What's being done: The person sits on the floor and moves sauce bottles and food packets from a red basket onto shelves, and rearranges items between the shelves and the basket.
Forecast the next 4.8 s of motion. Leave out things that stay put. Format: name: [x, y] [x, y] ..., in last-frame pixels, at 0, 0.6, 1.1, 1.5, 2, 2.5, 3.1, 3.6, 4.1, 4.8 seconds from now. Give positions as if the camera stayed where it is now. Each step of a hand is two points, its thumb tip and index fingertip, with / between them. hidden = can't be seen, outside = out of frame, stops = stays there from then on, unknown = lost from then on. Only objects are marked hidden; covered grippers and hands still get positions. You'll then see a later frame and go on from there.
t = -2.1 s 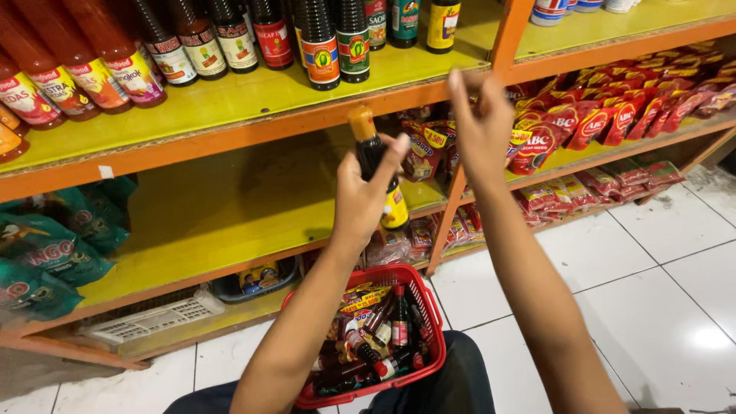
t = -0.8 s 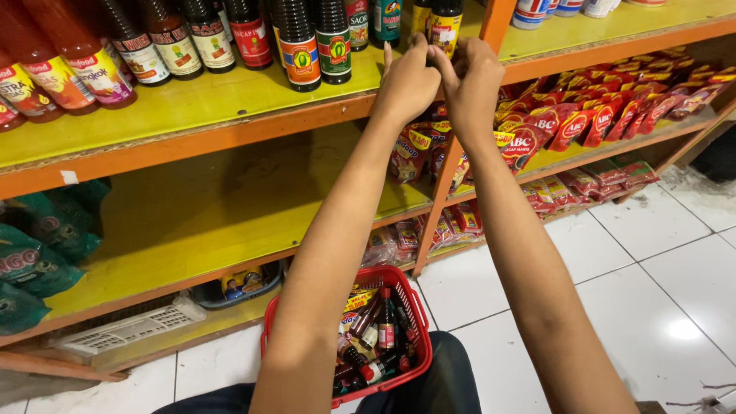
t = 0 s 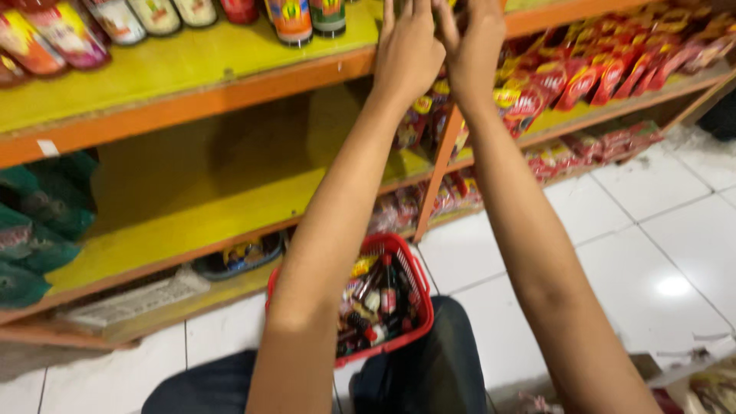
soy sauce bottle with teal label: hidden [383, 256] [383, 256] [383, 256] [382, 258] [387, 273] [406, 196] outside outside hidden
soy sauce bottle with teal label: hidden hidden hidden [344, 281] [335, 282] [323, 283] [330, 233] [322, 211] [326, 206] [415, 36]
left hand: [429, 28]/outside [335, 288]/[331, 270] [355, 296]/[348, 272] [360, 286]/[346, 275] [350, 288]/[346, 282] [337, 282]/[339, 274] [354, 228]/[352, 206] [352, 207]/[348, 186] [355, 199]/[351, 184] [426, 16]/outside
right hand: [442, 9]/[459, 5] [395, 256]/[394, 248] [383, 295]/[386, 273] [393, 257]/[391, 255] [383, 285]/[391, 285] [414, 266]/[411, 282] [384, 206]/[398, 188] outside outside [438, 33]/[436, 11]

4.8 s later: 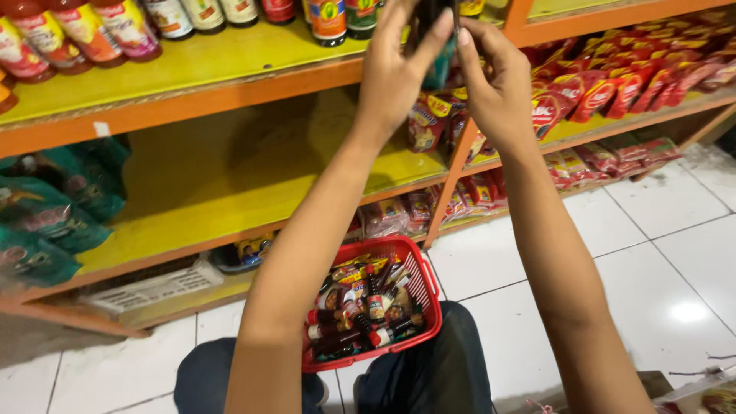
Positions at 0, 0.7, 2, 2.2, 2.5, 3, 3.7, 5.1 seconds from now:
soy sauce bottle with teal label: [435, 40] outside hidden hidden hidden hidden hidden hidden
Saori sauce bottle with red cap: [375, 297] [375, 297] [375, 297] [375, 297] [375, 297] [375, 297] [375, 297] [362, 285]
Saori sauce bottle with red cap: hidden [356, 311] [356, 311] [356, 311] [356, 311] [351, 308] [358, 291] [306, 283]
left hand: [445, 23]/outside [435, 2]/outside [411, 39]/[409, 44] unknown
right hand: [455, 39]/[454, 20] [445, 17]/outside [433, 66]/[441, 65] [429, 148]/[431, 146] [410, 265]/[408, 261] [363, 325]/[370, 310] [399, 283]/[392, 293] [369, 302]/[367, 298]

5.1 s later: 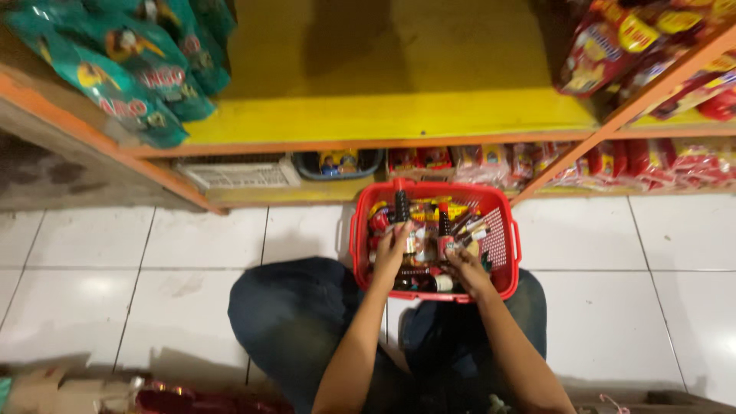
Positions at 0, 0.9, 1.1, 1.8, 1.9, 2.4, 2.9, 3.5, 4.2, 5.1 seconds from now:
Saori sauce bottle with red cap: [445, 233] [558, 101] outside outside outside outside hidden hidden hidden hidden
Saori sauce bottle with red cap: [403, 219] outside outside outside outside outside outside outside outside hidden
left hand: [406, 226]/[414, 231] outside outside outside outside outside outside outside outside [556, 71]/outside
right hand: [447, 252]/[444, 247] [518, 163]/[532, 135] [622, 40]/[653, 14] outside outside outside outside outside outside [626, 13]/outside

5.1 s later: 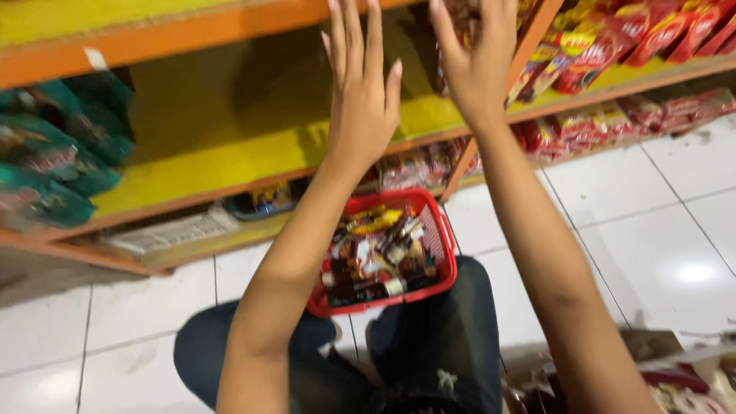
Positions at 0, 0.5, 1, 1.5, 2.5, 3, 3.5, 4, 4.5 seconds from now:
dark sauce bottle with red label: [332, 264] [332, 264] [332, 264] [332, 264] [332, 264] [332, 264] [332, 264] [347, 247] [378, 237]
red plastic basket: [379, 253] [379, 253] [371, 223] [371, 222] [373, 222] [373, 229] stops
left hand: [396, 63]/[367, 4] [387, 243]/[378, 219] [397, 254]/[387, 232] [393, 260]/[377, 238] [386, 259]/[368, 235] [368, 257]/[357, 235] [345, 252]/[341, 233] [341, 258]/[339, 237] [346, 252]/[343, 233]
right hand: [437, 7]/outside [419, 229]/[423, 213] [400, 242]/[408, 222] [403, 238]/[410, 219] [405, 243]/[416, 224] [404, 247]/[413, 228] [391, 246]/[393, 232] [364, 252]/[362, 237] [402, 244]/[400, 230]

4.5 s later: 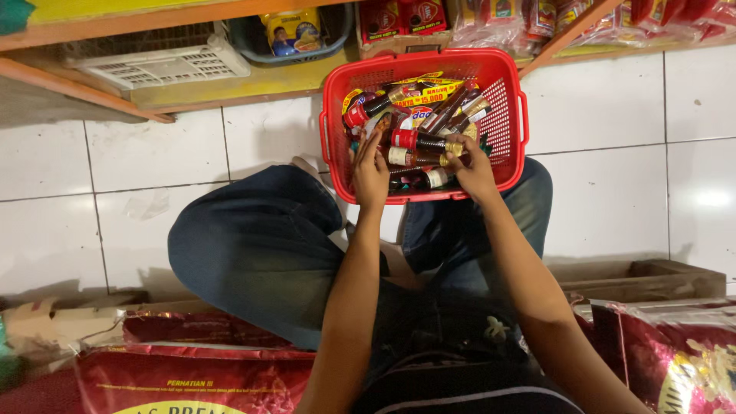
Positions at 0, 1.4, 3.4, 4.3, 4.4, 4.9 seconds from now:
dark sauce bottle with red label: [422, 141] [355, 59] hidden hidden hidden hidden
left hand: [377, 153]/[377, 130] [376, 95]/[366, 72] unknown
right hand: [445, 153]/[447, 136] [404, 117]/[411, 98] unknown

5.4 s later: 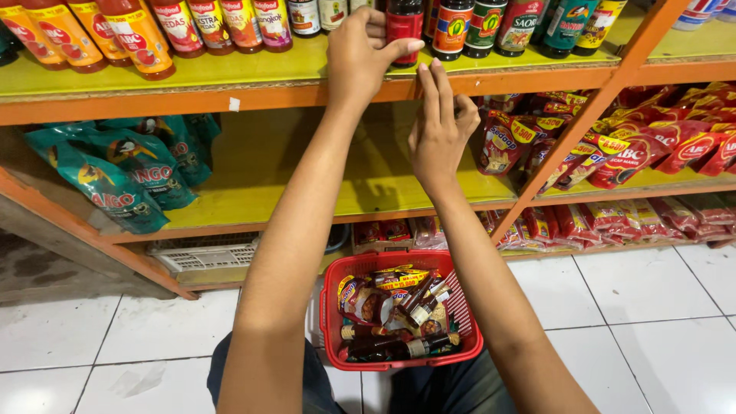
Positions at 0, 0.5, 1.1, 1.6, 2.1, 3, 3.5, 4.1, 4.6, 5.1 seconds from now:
dark sauce bottle with red label: [404, 29] [417, 27] [419, 31] [415, 31] [417, 34] [412, 51] hidden hidden hidden hidden
slim brown sauce bottle: [415, 294] [415, 294] [415, 294] [415, 294] [415, 294] [415, 294] [415, 294] [415, 294] [415, 294] [426, 267]
left hand: [418, 41]/[390, 25] [436, 46]/[394, 22] [436, 43]/[393, 26] [433, 43]/[392, 28] [426, 44]/[393, 27] [420, 47]/[400, 47] [425, 243]/[422, 210] [392, 299]/[389, 282] stops
right hand: [426, 117]/[424, 68] [428, 117]/[428, 67] [427, 116]/[428, 69] [425, 117]/[427, 70] [424, 118]/[428, 70] [424, 112]/[429, 68] [440, 218]/[446, 195] [445, 305]/[449, 291] [423, 297]/[422, 271] [421, 298]/[411, 281]

